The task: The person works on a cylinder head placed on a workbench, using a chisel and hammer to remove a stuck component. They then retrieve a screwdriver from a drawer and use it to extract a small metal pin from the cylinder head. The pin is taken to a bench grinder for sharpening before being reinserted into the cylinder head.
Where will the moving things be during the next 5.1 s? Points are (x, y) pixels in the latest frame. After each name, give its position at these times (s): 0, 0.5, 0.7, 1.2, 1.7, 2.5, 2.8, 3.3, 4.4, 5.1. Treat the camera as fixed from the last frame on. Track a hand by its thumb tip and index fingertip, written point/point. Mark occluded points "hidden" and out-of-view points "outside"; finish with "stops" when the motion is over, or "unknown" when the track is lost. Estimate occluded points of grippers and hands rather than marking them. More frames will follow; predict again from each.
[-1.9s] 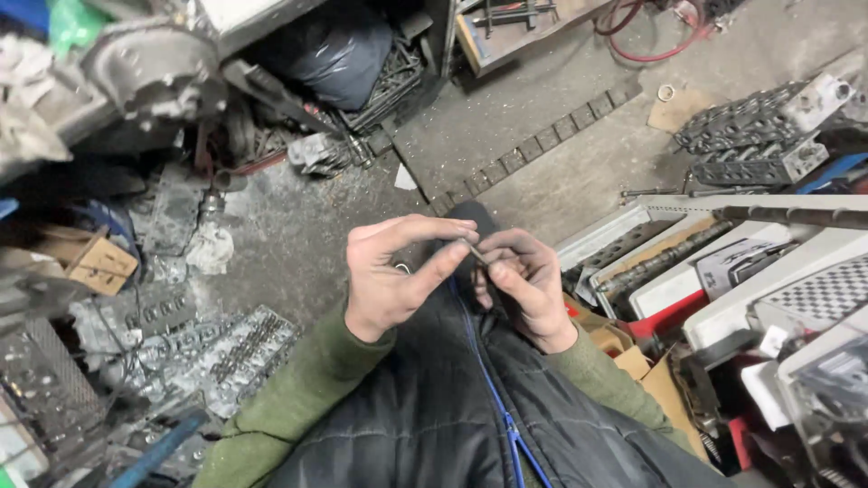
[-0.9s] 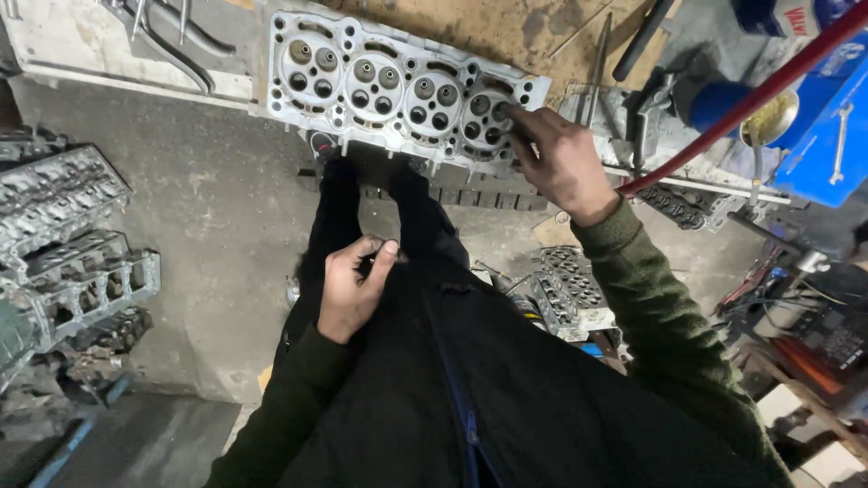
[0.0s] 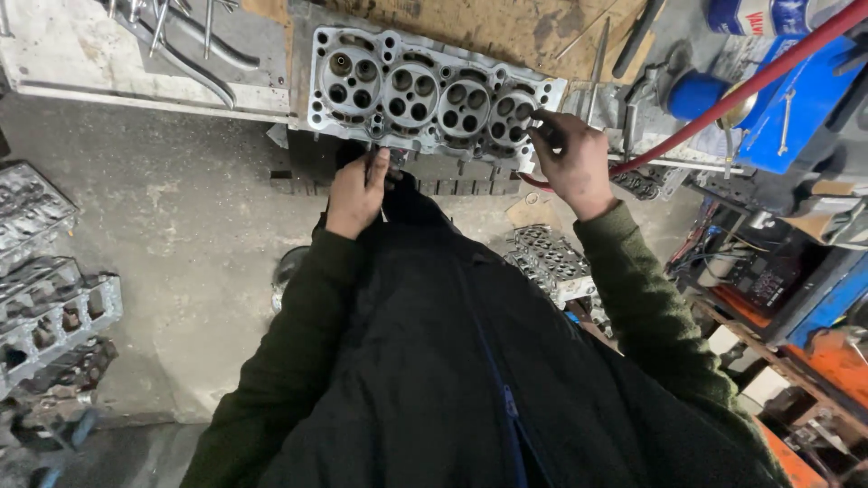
steel engine valve: (533, 119) (564, 71) (568, 43) (559, 47) (564, 56) (570, 41) (553, 48) outside (626, 204) (279, 47)
aluminium cylinder head with four chambers: (434, 100) (439, 73) (443, 63) (449, 65) (444, 59) (443, 59) (447, 58) (429, 76) (431, 105) (431, 105)
left hand: (386, 152)/(387, 163) (398, 110)/(393, 133) (395, 79)/(386, 100) (397, 57)/(402, 99) (394, 58)/(397, 96) (397, 58)/(401, 91) (398, 64)/(402, 100) (380, 124)/(370, 136) (561, 252)/(589, 212) (230, 89)/(222, 83)
right hand: (532, 135)/(537, 116) (566, 86)/(565, 45) (566, 55)/(573, 15) (560, 46)/(565, 11) (546, 65)/(544, 44) (551, 66)/(545, 41) (559, 29)/(571, 12) outside (681, 213)/(648, 160) (298, 64)/(300, 29)

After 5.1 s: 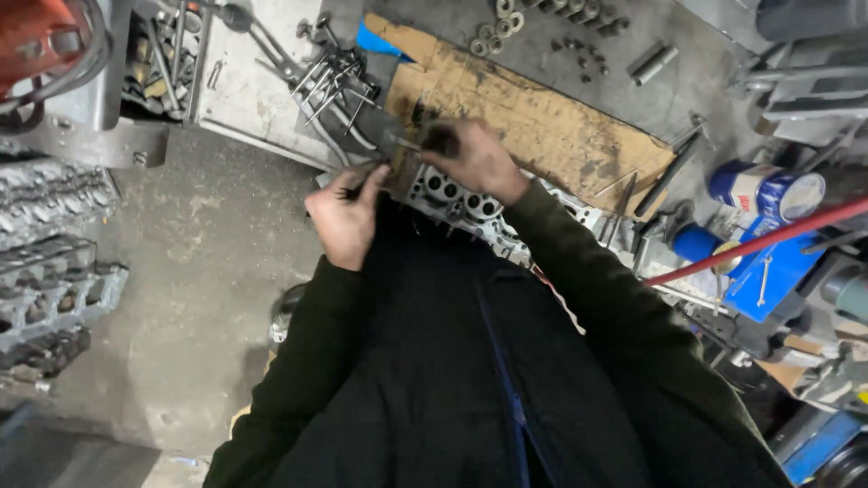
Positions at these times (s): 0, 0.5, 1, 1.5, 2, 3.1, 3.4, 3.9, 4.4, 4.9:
long red-handled scraper: (617, 217) (617, 217) (617, 217) (611, 250) (545, 334) hidden hidden hidden hidden hidden
left hand: (386, 171)/(378, 165) (255, 146)/(287, 116) (441, 202)/(407, 169) (442, 210)/(406, 170) (452, 224)/(417, 176) (423, 236)/(396, 186) (419, 237)/(394, 186) (396, 229)/(389, 177) (375, 219)/(365, 173) (408, 224)/(365, 164)
right hand: (424, 161)/(431, 138) (657, 107)/(631, 97) (638, 241)/(631, 238) (595, 272)/(622, 269) (552, 354)/(557, 347) (502, 238)/(506, 230) (506, 233)/(511, 225) (508, 226)/(514, 219) (507, 228)/(514, 222) (493, 250)/(511, 239)

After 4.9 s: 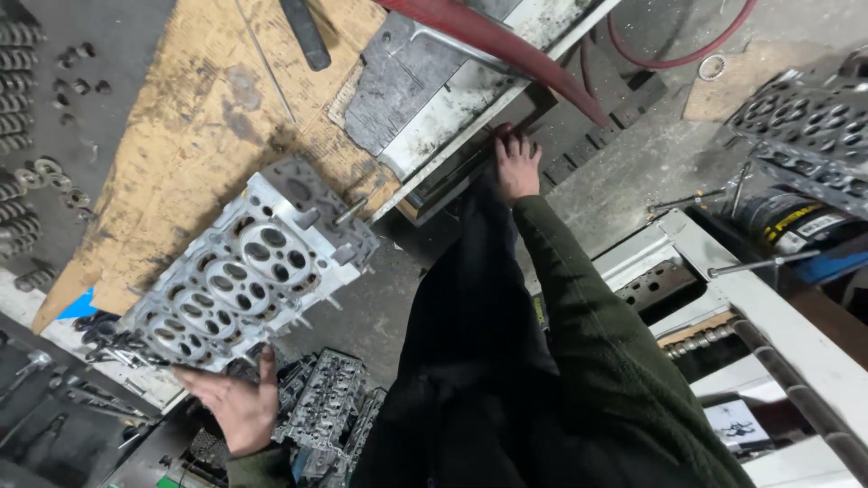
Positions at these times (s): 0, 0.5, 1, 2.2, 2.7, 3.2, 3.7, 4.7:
red-handled scraper with curved blade: hidden hidden hidden (445, 114) (445, 114) (445, 114) (448, 114) (496, 113)
wooden drawer: (477, 160) (477, 160) hidden (447, 138) (452, 135) stops
left hand: (270, 345)/(173, 368) (279, 336)/(180, 353) (265, 338)/(180, 362) (460, 214)/(422, 188) (444, 190)/(417, 165) (465, 188)/(417, 158) (457, 169)/(420, 165) (449, 170)/(425, 156)
right hand: (500, 166)/(499, 133) (463, 181)/(469, 134) (468, 172)/(470, 131) (494, 157)/(478, 128) (505, 145)/(489, 133) (496, 159)/(500, 132) (473, 117)/(472, 92) (525, 104)/(533, 97)

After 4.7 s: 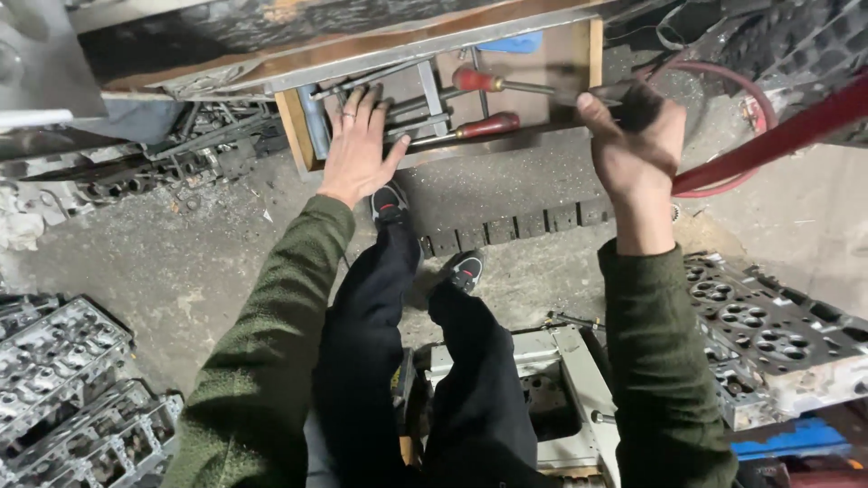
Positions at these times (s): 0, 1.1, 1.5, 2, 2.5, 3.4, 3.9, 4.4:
aluminium cylinder head with four chambers: (34, 61) (34, 61) (34, 61) (34, 61) (34, 61) (34, 61) (34, 61) (240, 86)
red-handled scraper with curved blade: (529, 87) (453, 73) hidden hidden hidden hidden hidden hidden
left hand: (406, 139)/(382, 101) (374, 183)/(365, 187) (356, 133)/(335, 99) (368, 238)/(307, 150) unknown
right hand: (580, 95)/(591, 95) (529, 156)/(523, 154) (502, 97)/(516, 67) (458, 167)/(466, 130) unknown

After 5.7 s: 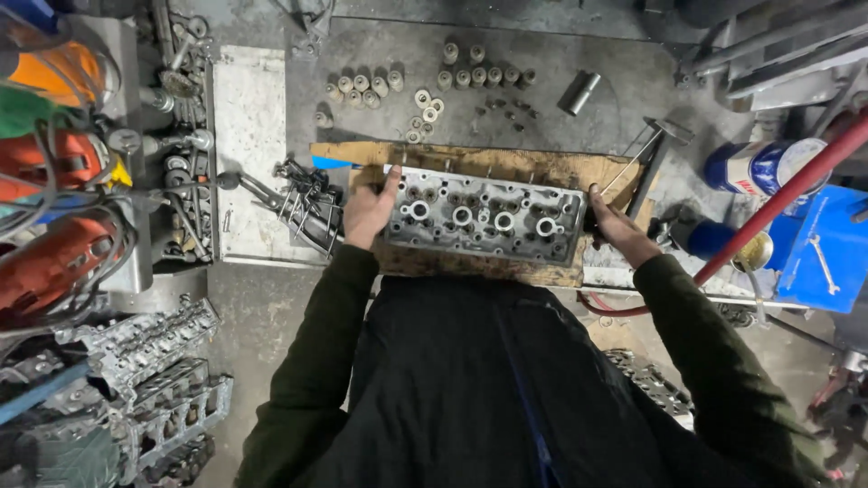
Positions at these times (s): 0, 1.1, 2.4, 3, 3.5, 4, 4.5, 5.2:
long steel pliers: (287, 210) (287, 210) (287, 210) (299, 213) (278, 213) (268, 221) (366, 277) (616, 210)
left hand: (400, 173)/(380, 189) (395, 195)/(401, 190) (430, 315)/(416, 228) (327, 237)/(308, 251) (305, 247)/(288, 253) (300, 263)/(287, 275) (342, 324)/(345, 339) (548, 248)/(524, 198)
right hand: (598, 192)/(599, 211) (565, 222)/(555, 206) (504, 261)/(480, 168) (432, 265)/(416, 209) (423, 284)/(411, 253) (452, 295)/(433, 266) (443, 280)/(431, 229) (612, 195)/(620, 152)

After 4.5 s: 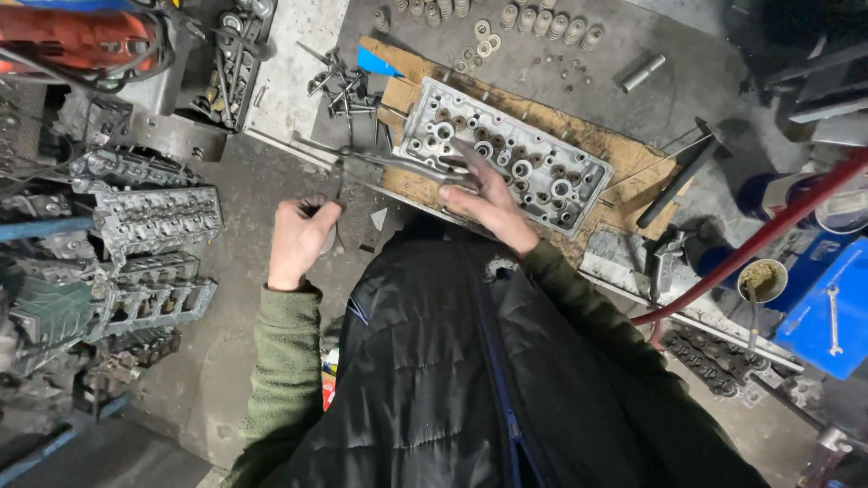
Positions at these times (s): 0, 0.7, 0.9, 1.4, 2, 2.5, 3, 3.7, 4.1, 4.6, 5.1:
long steel pliers: (373, 165) (638, 153) (660, 142) (647, 145) (655, 147) (651, 151) (648, 148) (643, 145) (650, 157) (624, 156) (646, 152)
left hand: (335, 203)/(334, 222) (560, 167)/(551, 120) (552, 215)/(569, 146) (551, 221)/(568, 145) (553, 222)/(579, 152) (554, 221)/(576, 153) (553, 220)/(575, 150) (555, 221)/(576, 150) (549, 222)/(573, 153) (544, 226)/(568, 155) (551, 224)/(571, 154)
right hand: (446, 192)/(451, 143) (641, 130)/(664, 88) (688, 119)/(724, 84) (671, 136)/(720, 106) (679, 138)/(727, 112) (671, 146)/(719, 113) (663, 146)/(675, 119) (648, 133)/(639, 146) (690, 134)/(679, 146) (624, 167)/(609, 160) (706, 117)/(689, 131)

